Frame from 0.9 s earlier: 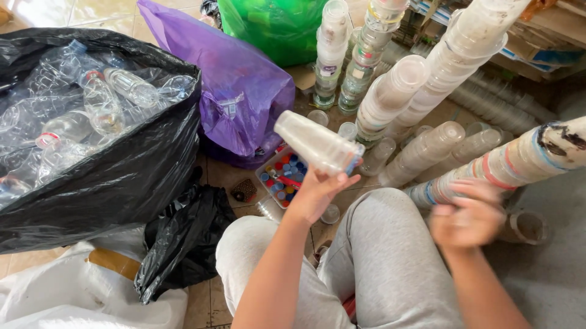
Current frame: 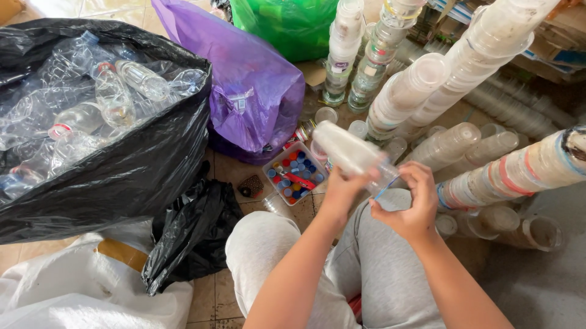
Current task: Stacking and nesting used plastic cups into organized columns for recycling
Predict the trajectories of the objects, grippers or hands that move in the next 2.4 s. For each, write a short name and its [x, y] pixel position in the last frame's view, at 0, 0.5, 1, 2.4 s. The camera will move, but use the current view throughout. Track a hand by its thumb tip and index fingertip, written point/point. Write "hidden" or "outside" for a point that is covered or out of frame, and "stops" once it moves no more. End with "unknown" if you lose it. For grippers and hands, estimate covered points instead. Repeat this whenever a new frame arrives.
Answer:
short stack of clear plastic cups: [348, 152] [306, 139] [309, 141] [321, 144]
clear plastic cup with blue rim: [383, 177] [566, 134] hidden hidden
left hand: [375, 173]/[352, 155] [327, 148]/[322, 135] [321, 149]/[327, 137] [335, 158]/[340, 146]
right hand: [366, 198]/[400, 170] [518, 184]/outside outside [578, 222]/outside

